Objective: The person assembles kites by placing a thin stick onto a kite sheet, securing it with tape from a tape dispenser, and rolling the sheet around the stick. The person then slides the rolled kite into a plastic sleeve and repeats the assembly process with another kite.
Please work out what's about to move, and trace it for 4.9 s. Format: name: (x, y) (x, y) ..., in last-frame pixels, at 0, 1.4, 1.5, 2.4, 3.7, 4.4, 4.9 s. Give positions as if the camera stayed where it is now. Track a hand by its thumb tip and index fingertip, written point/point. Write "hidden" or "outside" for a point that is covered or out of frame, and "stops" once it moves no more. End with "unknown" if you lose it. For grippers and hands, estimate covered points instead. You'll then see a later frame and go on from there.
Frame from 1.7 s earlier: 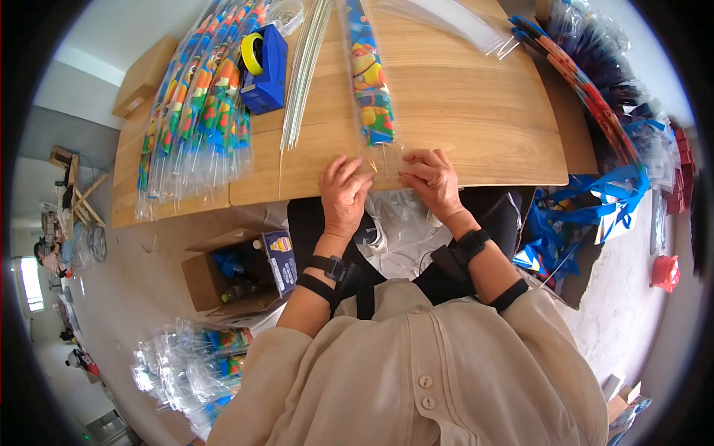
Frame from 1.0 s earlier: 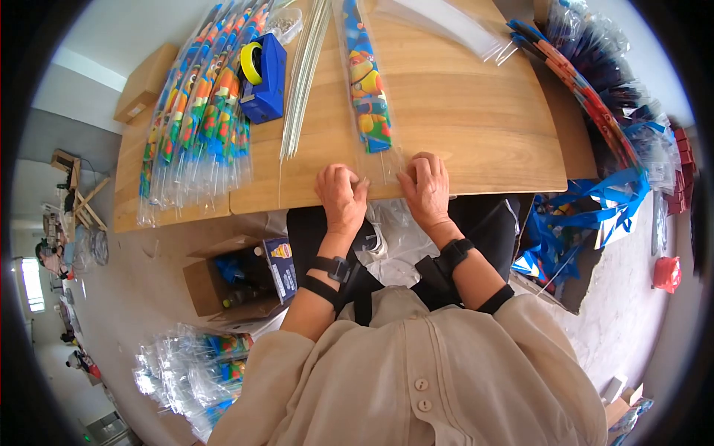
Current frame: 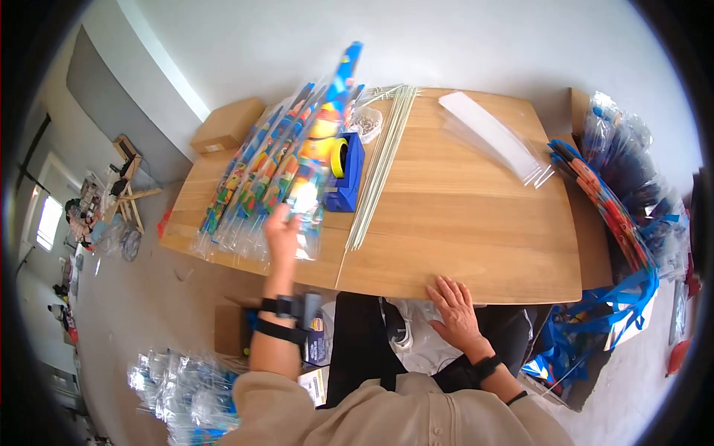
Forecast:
blue cartoon kite sheet with ribbon tails: (606, 203) (628, 183) (624, 186) hidden (477, 207) (474, 223) (471, 217)
left hand: (302, 215)/(298, 207) (402, 283)/(405, 278) (402, 283)/(404, 276) unknown
right hand: (432, 322)/(431, 288) (646, 229)/(642, 233) (640, 241)/(637, 243) unknown

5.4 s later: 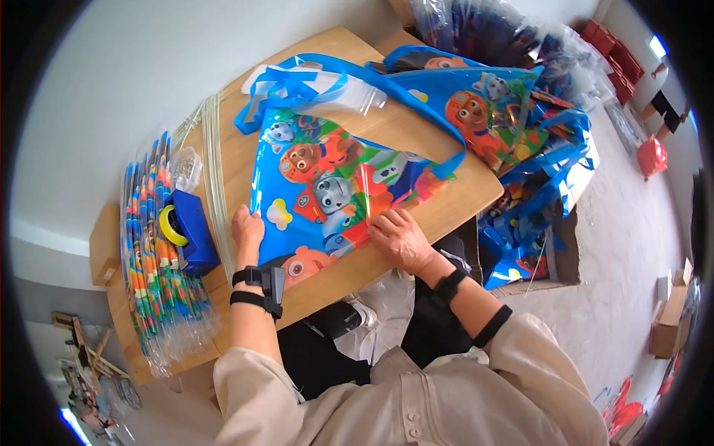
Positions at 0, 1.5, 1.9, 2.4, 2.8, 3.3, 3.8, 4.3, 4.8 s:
blue cartoon kite sheet with ribbon tails: (326, 192) (257, 176) (312, 176) (303, 156) (221, 286) (226, 248) (193, 68) (328, 200) (323, 204)
left hand: (257, 212)/(249, 216) (292, 284)/(283, 276) (238, 227)/(257, 215) (282, 230)/(271, 221) (179, 299)/(192, 274) (153, 218)/(170, 201) (140, 183)/(147, 142) (321, 261)/(320, 239) (336, 268)/(329, 245)
right hand: (379, 243)/(373, 230) (328, 195)/(331, 206) (374, 172)/(369, 177) (365, 160)/(366, 164) (325, 305)/(302, 293) (457, 119)/(436, 120) (618, 118)/(597, 120) (616, 165)/(614, 177) (395, 269)/(390, 237)

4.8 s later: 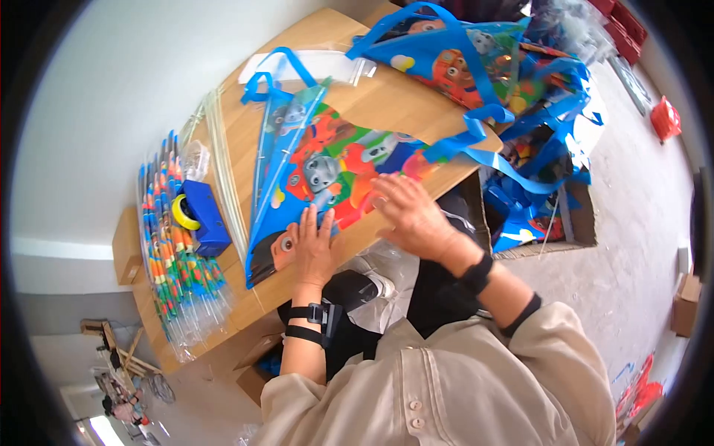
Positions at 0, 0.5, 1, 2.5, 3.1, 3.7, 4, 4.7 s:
blue cartoon kite sheet with ribbon tails: (318, 173) (317, 173) (320, 172) (340, 167) (324, 174) (331, 171) (332, 171) (320, 176)
left hand: (336, 234)/(328, 212) (253, 203)/(248, 200) (289, 210)/(276, 192) (421, 127)/(422, 118) (179, 303)/(170, 304) (428, 174)/(415, 164) (394, 189)/(389, 192) (281, 251)/(279, 251)
right hand: (390, 229)/(381, 196) (373, 245)/(358, 210) (379, 247)/(362, 209) (420, 229)/(430, 182) (420, 232)/(432, 180) (421, 232)/(433, 182) (423, 228)/(433, 178) (419, 199)/(424, 159)

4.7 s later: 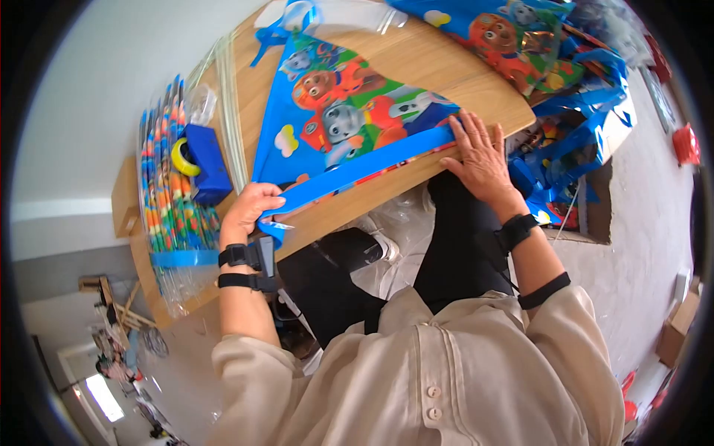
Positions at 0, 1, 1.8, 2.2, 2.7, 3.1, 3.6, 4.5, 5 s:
left hand: (287, 200)/(285, 200) (258, 230)/(253, 229) (437, 161)/(438, 148) (298, 198)/(299, 191) (301, 198)/(295, 195) (300, 197)/(295, 195) (297, 176)/(292, 171) (428, 102)/(408, 81) (402, 116)/(392, 103)
right hand: (444, 159)/(455, 118) (314, 242)/(302, 199) (321, 240)/(305, 196) (318, 241)/(305, 197) (337, 163)/(344, 145) (473, 87)/(463, 80) (487, 85)/(483, 74) (453, 116)/(445, 98) (451, 114)/(443, 87)

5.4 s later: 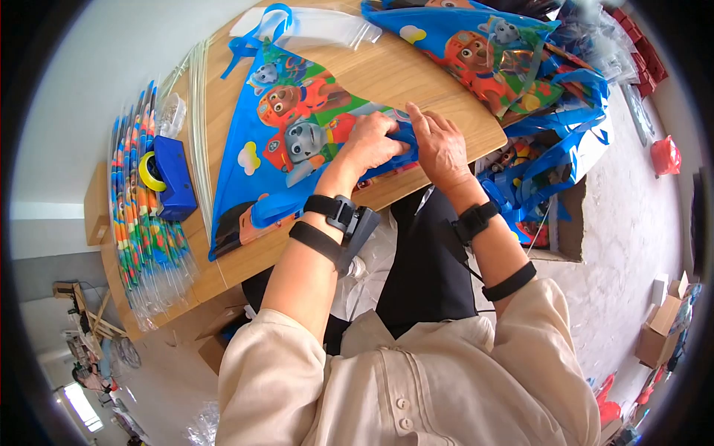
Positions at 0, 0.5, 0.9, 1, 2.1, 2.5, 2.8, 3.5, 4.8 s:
blue cartoon kite sheet with ribbon tails: (303, 139) (305, 135) (300, 141) (301, 141) (303, 148) (303, 145) (303, 144) (287, 145) (290, 147)
left hand: (405, 148)/(394, 138) (318, 162)/(301, 166) (289, 196)/(280, 198) (289, 200)/(280, 202) (268, 206)/(276, 193) (266, 202)/(272, 190) (285, 190)/(274, 164) (228, 190)/(218, 177) (232, 223)/(234, 217)
right hand: (418, 135)/(411, 104) (411, 143)/(406, 127) (411, 159)/(405, 143) (412, 162)/(405, 145) (399, 128)/(406, 128) (397, 124)/(407, 118) (390, 147)/(387, 111) (312, 221)/(297, 182) (311, 220)/(298, 182)

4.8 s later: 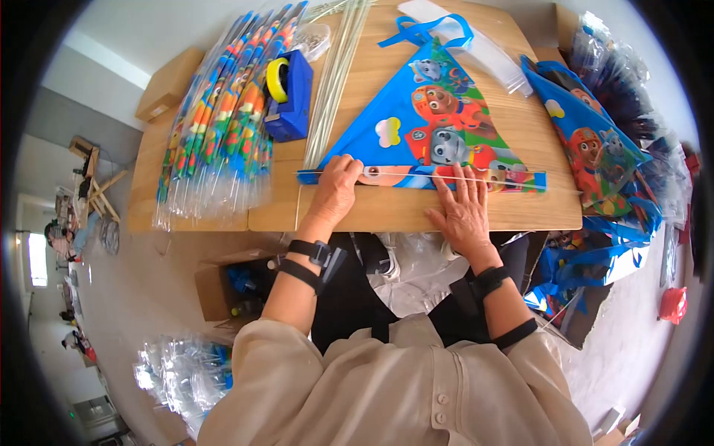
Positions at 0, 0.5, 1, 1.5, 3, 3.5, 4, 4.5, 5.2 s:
blue cartoon kite sheet with ribbon tails: (446, 142) (443, 143) (453, 145) (444, 143) (447, 143) (450, 144) (449, 144) (453, 163) (466, 171)
thin pale stick: (430, 175) (441, 180) (451, 180) (431, 177) (433, 175) (441, 176) (445, 175) (458, 194) (472, 203)
left hand: (353, 173)/(360, 169) (329, 182)/(336, 178) (327, 182)/(334, 177) (292, 142)/(293, 136) (405, 157)/(393, 146) (425, 177)/(419, 165) (362, 139)/(353, 123) (357, 155)/(354, 151) (370, 185)/(391, 172)
right hand: (429, 211)/(437, 174) (438, 211)/(447, 180) (443, 212)/(462, 176) (443, 207)/(453, 177) (445, 206)/(456, 177) (446, 204)/(446, 174) (448, 196)/(445, 172) (455, 209)/(458, 202) (465, 211)/(463, 206)

